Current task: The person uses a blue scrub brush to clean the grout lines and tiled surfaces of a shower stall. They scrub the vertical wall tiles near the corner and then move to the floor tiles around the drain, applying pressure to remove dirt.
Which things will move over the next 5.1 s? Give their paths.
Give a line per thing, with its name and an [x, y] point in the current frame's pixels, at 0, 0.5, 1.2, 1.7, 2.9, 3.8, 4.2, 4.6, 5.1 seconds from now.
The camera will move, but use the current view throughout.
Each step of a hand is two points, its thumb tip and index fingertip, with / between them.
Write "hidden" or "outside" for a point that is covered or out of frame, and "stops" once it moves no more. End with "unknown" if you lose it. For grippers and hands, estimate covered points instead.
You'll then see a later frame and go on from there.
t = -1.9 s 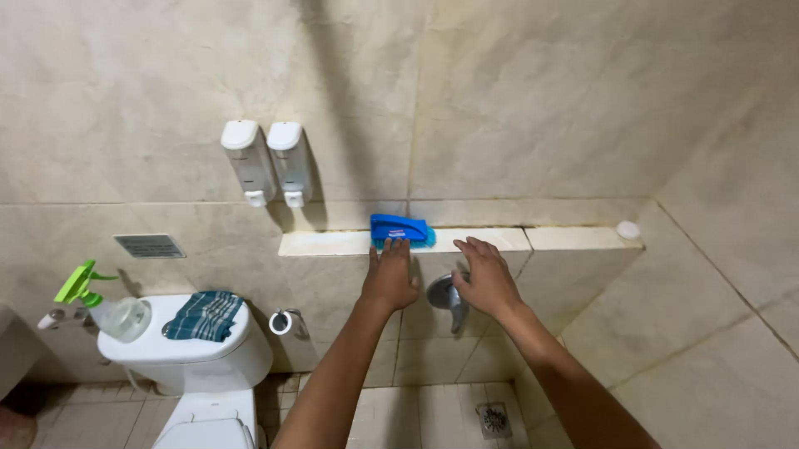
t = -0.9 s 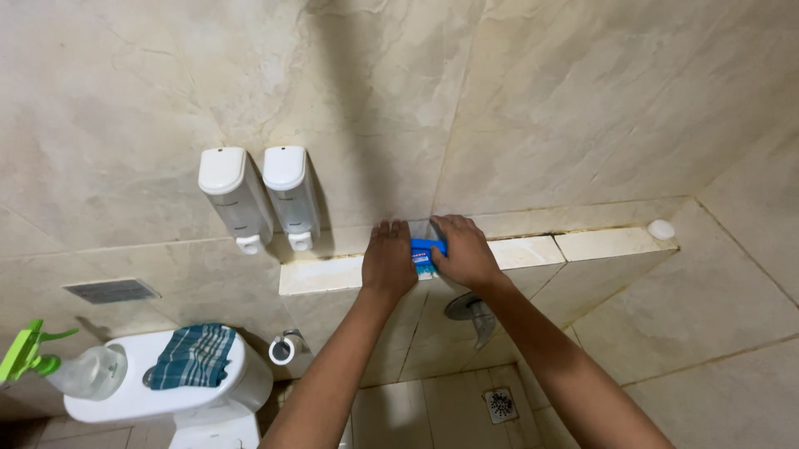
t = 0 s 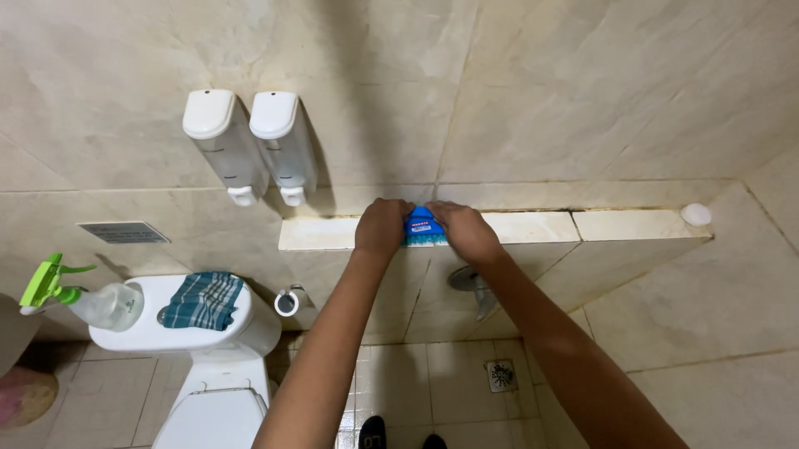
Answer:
blue scrub brush: [421, 226] [423, 231] [485, 243] [622, 356] [689, 425] [633, 430] [637, 428] [613, 428] [567, 424]
left hand: [409, 208]/[409, 215] [412, 214]/[409, 216] [479, 238]/[485, 221] [611, 342]/[632, 332] [662, 402]/[688, 407] [616, 402]/[639, 412] [618, 404]/[636, 416] [601, 411]/[616, 420] [567, 405]/[569, 409]
right hand: [435, 216]/[428, 205] [438, 223]/[433, 215] [509, 254]/[502, 237] [660, 377]/[657, 363] outside outside outside outside/[624, 446] [580, 438]/[582, 437]

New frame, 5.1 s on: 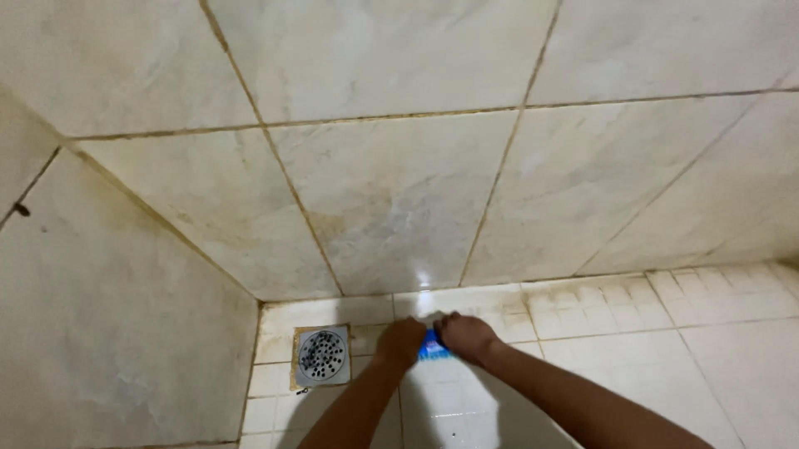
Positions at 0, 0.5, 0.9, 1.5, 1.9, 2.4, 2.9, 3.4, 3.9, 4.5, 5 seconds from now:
blue scrub brush: [432, 345] [437, 349] [436, 351] [444, 351] [446, 356] [434, 351] [430, 361] [446, 362] [429, 327] [430, 338] [467, 326]
left hand: [410, 336]/[416, 334] [416, 351]/[421, 349] [421, 364]/[423, 342] [424, 351]/[430, 338] [427, 356]/[428, 354] [433, 361]/[426, 363] [403, 353]/[407, 342] [419, 362]/[421, 363] [407, 330]/[408, 330] [410, 333]/[410, 335] [457, 315]/[458, 315]
right hand: [450, 335]/[449, 329] [462, 343]/[450, 334] [469, 353]/[452, 335] [470, 345]/[457, 341] [465, 349]/[458, 348] [438, 337]/[445, 327] [460, 372]/[441, 356] [469, 360]/[467, 362] [448, 321]/[447, 321] [454, 335]/[446, 324] [489, 319]/[481, 313]

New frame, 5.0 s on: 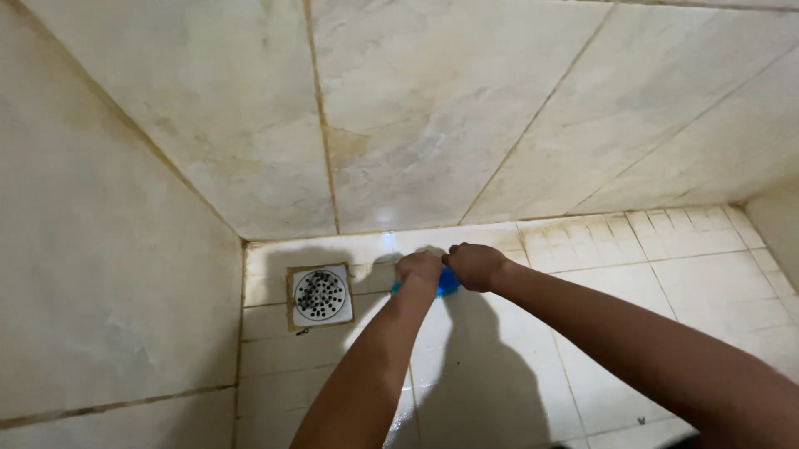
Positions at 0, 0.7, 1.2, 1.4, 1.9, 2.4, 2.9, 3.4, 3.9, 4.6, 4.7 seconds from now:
blue scrub brush: [437, 282] [400, 300] [388, 313] [391, 310] [411, 304] [405, 291] [393, 281] [393, 281] [389, 285] [386, 257] [385, 257]
left hand: [425, 271]/[425, 270] [356, 333]/[344, 313] [277, 377]/[288, 356] [312, 360]/[307, 344] [390, 306]/[388, 291] [372, 299]/[378, 296] [362, 284]/[362, 287] [365, 279]/[366, 280] [361, 259]/[358, 261] [361, 273]/[360, 275] [360, 277]/[360, 279]
right hand: [463, 274]/[454, 268] [421, 300]/[412, 285] [399, 318]/[389, 294] [406, 314]/[395, 286] [447, 290]/[436, 272] [438, 295]/[430, 282] [419, 276]/[415, 276] [421, 273]/[421, 277] [410, 263]/[402, 255] [412, 258]/[413, 256] [408, 252]/[406, 251]

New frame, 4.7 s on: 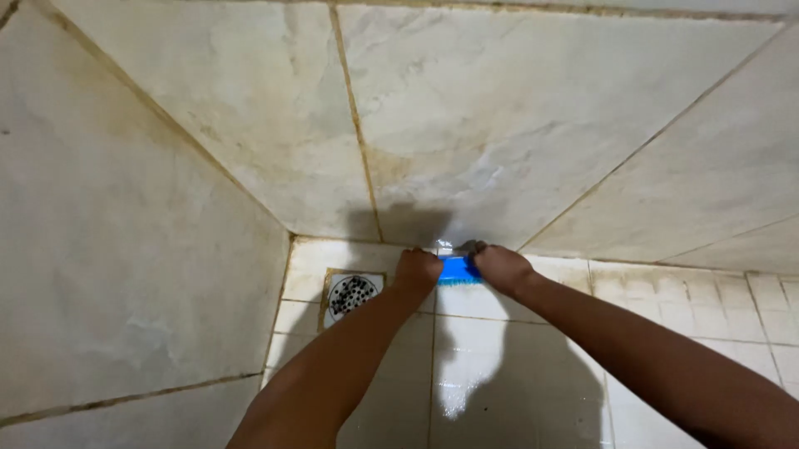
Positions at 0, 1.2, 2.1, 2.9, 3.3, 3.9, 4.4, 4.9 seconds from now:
blue scrub brush: [457, 269] [459, 284] [445, 290] [446, 289] [436, 283] [426, 283] [400, 300] [451, 286]
left hand: [429, 283]/[428, 285] [431, 280]/[429, 282] [417, 288]/[418, 279] [419, 280]/[418, 281] [407, 272]/[405, 274] [398, 286]/[395, 274] [371, 289]/[374, 286] [423, 283]/[421, 285]
right hand: [482, 269]/[479, 268] [489, 282]/[486, 283] [471, 286]/[469, 281] [473, 288]/[477, 282] [472, 283]/[470, 276] [454, 282]/[458, 278] [428, 301]/[418, 288] [482, 282]/[479, 274]

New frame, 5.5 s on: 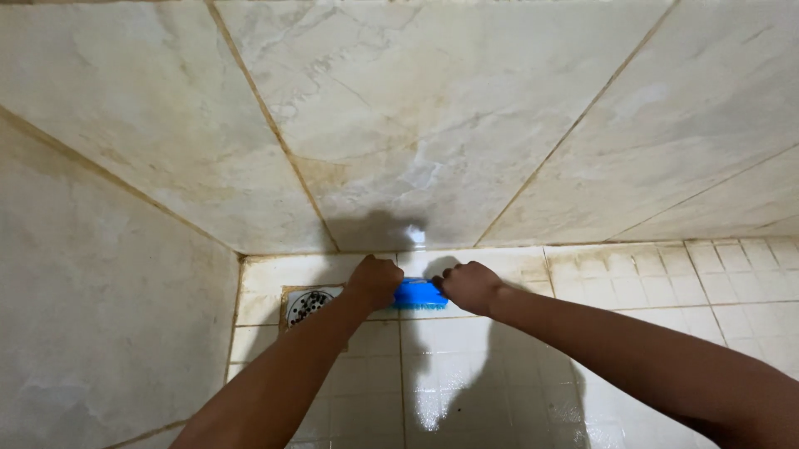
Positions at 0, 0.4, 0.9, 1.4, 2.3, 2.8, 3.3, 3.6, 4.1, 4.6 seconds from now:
blue scrub brush: [417, 293] [429, 285] [439, 273] [441, 273] [428, 282] [427, 272] [423, 271] [425, 279] [431, 281] [435, 272]
left hand: [388, 293]/[389, 288] [402, 287]/[401, 284] [411, 283]/[408, 273] [412, 281]/[409, 274] [400, 274]/[399, 274] [395, 270]/[395, 273] [397, 267]/[396, 271] [396, 270]/[396, 272] [402, 271]/[402, 273] [405, 269]/[404, 272]
right hand: [455, 289]/[444, 284] [460, 275]/[460, 275] [471, 266]/[473, 267] [474, 265]/[478, 267] [454, 282]/[458, 276] [454, 262]/[454, 261] [455, 263]/[454, 260] [451, 274]/[459, 272] [461, 275]/[465, 276] [470, 264]/[471, 261]

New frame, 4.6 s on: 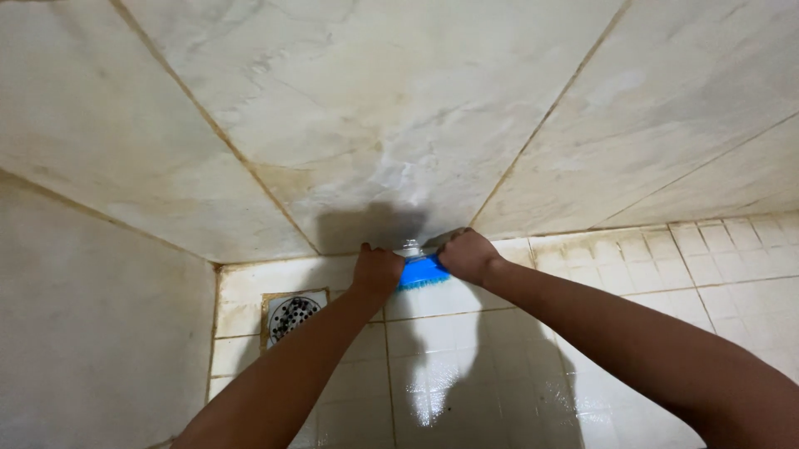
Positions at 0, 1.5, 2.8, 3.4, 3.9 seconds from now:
blue scrub brush: [422, 272] [414, 298] [423, 281] [417, 285] [411, 279]
left hand: [391, 270]/[390, 274] [385, 298]/[389, 287] [392, 287]/[392, 284] [388, 289]/[389, 291] [384, 275]/[383, 278]
right hand: [456, 261]/[457, 258] [443, 297]/[453, 291] [452, 269]/[464, 270] [444, 269]/[440, 262] [440, 268]/[438, 264]

